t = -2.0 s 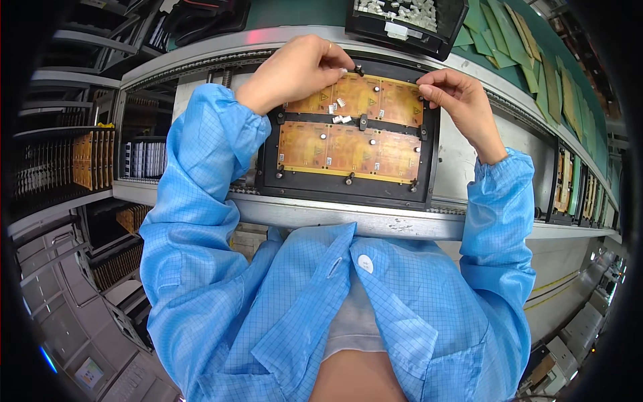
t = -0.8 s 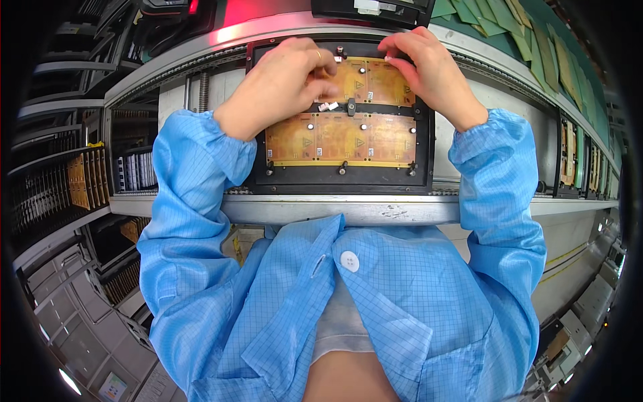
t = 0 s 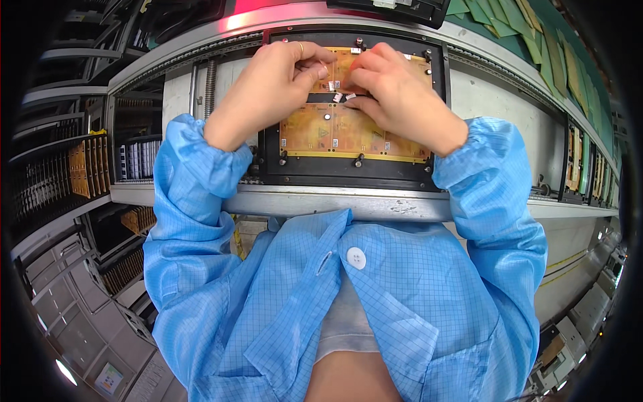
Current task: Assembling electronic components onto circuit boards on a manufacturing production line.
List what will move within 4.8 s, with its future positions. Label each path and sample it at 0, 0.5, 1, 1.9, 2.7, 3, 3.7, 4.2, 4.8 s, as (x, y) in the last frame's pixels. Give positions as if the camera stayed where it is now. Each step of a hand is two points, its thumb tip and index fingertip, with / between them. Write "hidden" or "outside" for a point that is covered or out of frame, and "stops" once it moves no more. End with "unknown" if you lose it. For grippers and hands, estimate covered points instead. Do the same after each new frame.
small white connector: (351, 96) hidden hidden (420, 110) hidden hidden (445, 119) stops
small white connector: (323, 68) (349, 87) (373, 107) (391, 109) stops
small white connector: (333, 85) hidden hidden (336, 77) (320, 87) (323, 100) (334, 103) (340, 104) hidden
small white connector: (338, 97) (338, 97) (338, 97) (338, 97) (361, 97) (362, 85) (364, 56) (350, 47) hidden
left hand: (326, 73)/(330, 65) (356, 110)/(360, 102) (363, 111)/(368, 104) (335, 81)/(335, 73) (313, 89)/(315, 78) (316, 104)/(317, 95) (325, 108)/(328, 97) (333, 107)/(335, 97) (327, 125)/(339, 107)
right hand: (355, 99)/(354, 85) (435, 77)/(426, 66) (456, 100)/(450, 85) (428, 112)/(425, 100) (369, 102)/(359, 86) (370, 94)/(363, 83) (367, 55)/(362, 46) (355, 50)/(355, 43) (348, 50)/(341, 42)

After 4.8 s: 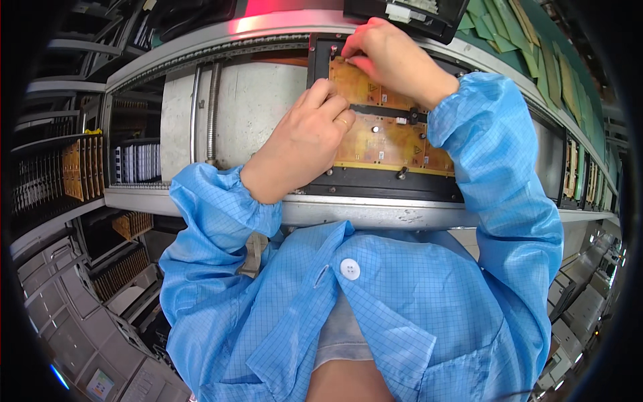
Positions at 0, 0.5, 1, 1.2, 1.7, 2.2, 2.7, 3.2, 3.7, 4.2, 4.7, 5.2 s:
green rectangular plate: hidden hidden (520, 15) (520, 15) (508, 13) (542, 80) (357, 123) (385, 105) (385, 107) (389, 110) (398, 108) (398, 108)
left hand: (335, 134)/(348, 116) (340, 137)/(354, 120) (334, 136)/(352, 118) (345, 127)/(352, 117) (272, 128)/(281, 112) (286, 140)/(288, 116) (348, 146)/(339, 89) (365, 93)/(360, 67) (367, 99)/(353, 55) (394, 128)/(403, 82) (290, 134)/(293, 94) (219, 179)/(210, 160)
right hand: (356, 60)/(350, 51) (362, 66)/(352, 60) (448, 37)/(455, 41) (465, 12)/(480, 5) (490, 21)/(515, 33) (563, 123)/(534, 98) (354, 198)/(398, 144) (361, 154)/(403, 124) (363, 152)/(403, 125) (478, 140)/(497, 124) (473, 34)/(474, 16) outside

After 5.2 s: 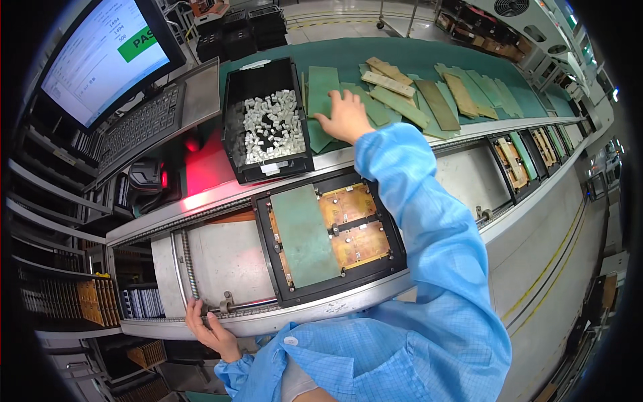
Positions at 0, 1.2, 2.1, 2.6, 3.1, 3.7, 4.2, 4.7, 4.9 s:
green rectangular plate: (323, 91) (345, 107) (363, 216) stops
left hand: (208, 312)/(198, 300) (205, 314)/(201, 302) (207, 313)/(208, 302) (206, 314)/(207, 303) (287, 294)/(286, 256) (364, 263)/(382, 225) (365, 263)/(383, 226) (369, 268)/(384, 227) (373, 267)/(387, 225)
right hand: (319, 116)/(333, 95) (345, 123)/(359, 99) (365, 256)/(375, 230) (360, 253)/(370, 227) (412, 245)/(400, 236) (402, 252)/(402, 248) (406, 253)/(404, 249) stops

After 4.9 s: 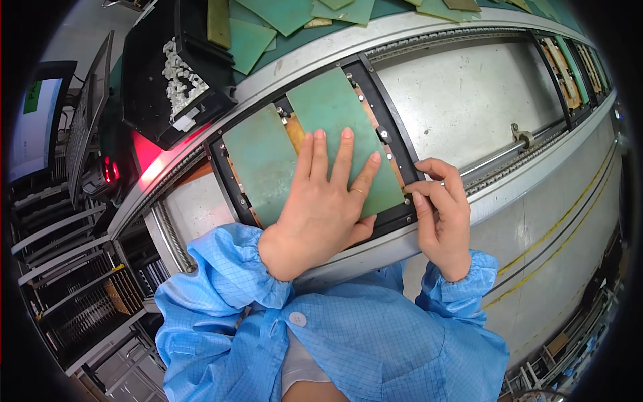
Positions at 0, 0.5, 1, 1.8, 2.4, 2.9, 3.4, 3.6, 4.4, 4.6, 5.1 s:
black carrier tray: (312, 156) (312, 156) (312, 156) (312, 156) (312, 156) (312, 156) (312, 156) (312, 156) (309, 171) (273, 205) (241, 227)
orange circuit board panel: (295, 135) (295, 135) (295, 135) (295, 135) (295, 135) (295, 135) (295, 135) (295, 135) (297, 205) (276, 229) (269, 230)
green rectangular plate: (268, 164) (268, 164) (268, 164) (268, 164) (268, 164) (268, 164) (268, 164) (268, 164) (279, 180) (251, 207) (241, 223)
green rectangular plate: (345, 143) (342, 139) (342, 139) (349, 136) (307, 159) (312, 156) (307, 164) (303, 168) (329, 159) (288, 205) (268, 223)
left hand: (365, 216)/(379, 154) (361, 210)/(371, 155) (357, 208)/(367, 151) (371, 209)/(370, 147) (323, 202)/(324, 156) (264, 151)/(268, 151) (338, 195)/(324, 136) (336, 193)/(326, 134) (229, 202)/(242, 184) (235, 199)/(252, 179) (267, 192)/(287, 161)
right hand: (420, 195)/(412, 191) (413, 201)/(409, 194) (410, 200)/(406, 191) (427, 187)/(431, 159) (383, 208)/(377, 176) (370, 174)/(361, 162) (399, 165)/(384, 149) (417, 160)/(403, 143) (382, 205)/(364, 183) (308, 222)/(292, 200) (281, 270)/(271, 258)

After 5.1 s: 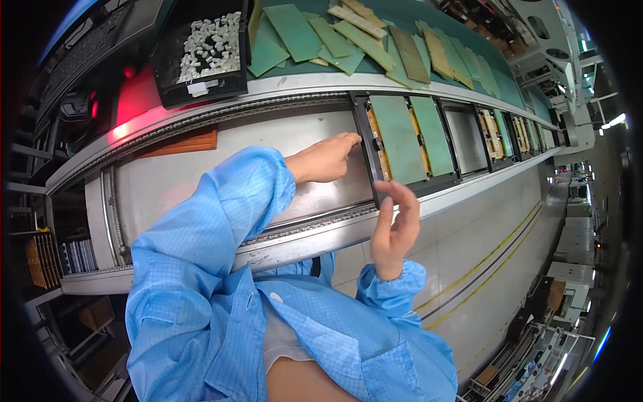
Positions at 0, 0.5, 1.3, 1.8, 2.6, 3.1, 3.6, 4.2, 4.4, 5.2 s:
black carrier tray: (413, 135) outside stops
green rectangular plate: (399, 139) outside stops
green rectangular plate: (433, 135) outside stops
black carrier tray: hidden hidden outside outside (112, 383) (99, 385) (139, 396) outside outside outside
left hand: (335, 160)/(357, 141) (292, 157)/(320, 134) outside outside unknown
right hand: (387, 201)/(392, 182) (324, 216)/(314, 202) (183, 206)/(175, 199) (179, 211)/(171, 203) outside (142, 397)/(122, 368) (215, 391)/(201, 380) unknown

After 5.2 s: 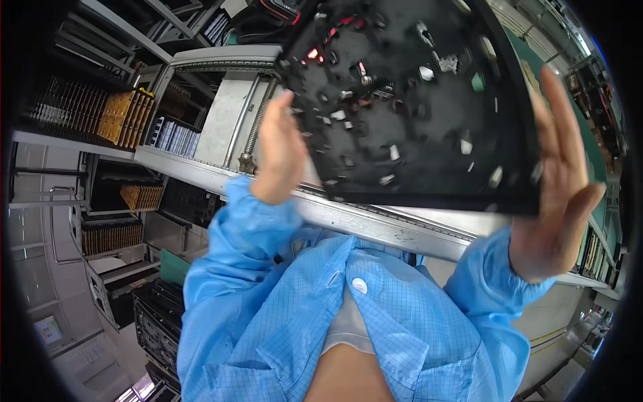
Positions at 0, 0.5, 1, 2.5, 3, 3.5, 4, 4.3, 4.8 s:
black carrier tray: (407, 100) (360, 158) (367, 151) (349, 145) stops
orange circuit board panel: hidden hidden hidden (136, 123) (309, 116) (320, 60) (333, 110) (374, 134) (347, 128)
left hand: (283, 92)/(304, 88) (303, 92)/(310, 108) (318, 92)/(321, 100) (151, 165)/(152, 154) (256, 161)/(261, 149) (267, 97)/(268, 97) (313, 138)/(297, 111) (353, 162)/(336, 132) (344, 159)/(307, 116)
right hand: (608, 194)/(531, 80) (450, 164)/(430, 158) (452, 156)/(438, 152) (457, 147)/(450, 140) (372, 117)/(353, 104) (347, 61)/(345, 47) (403, 147)/(400, 84) (490, 93)/(432, 40) (358, 155)/(365, 128)

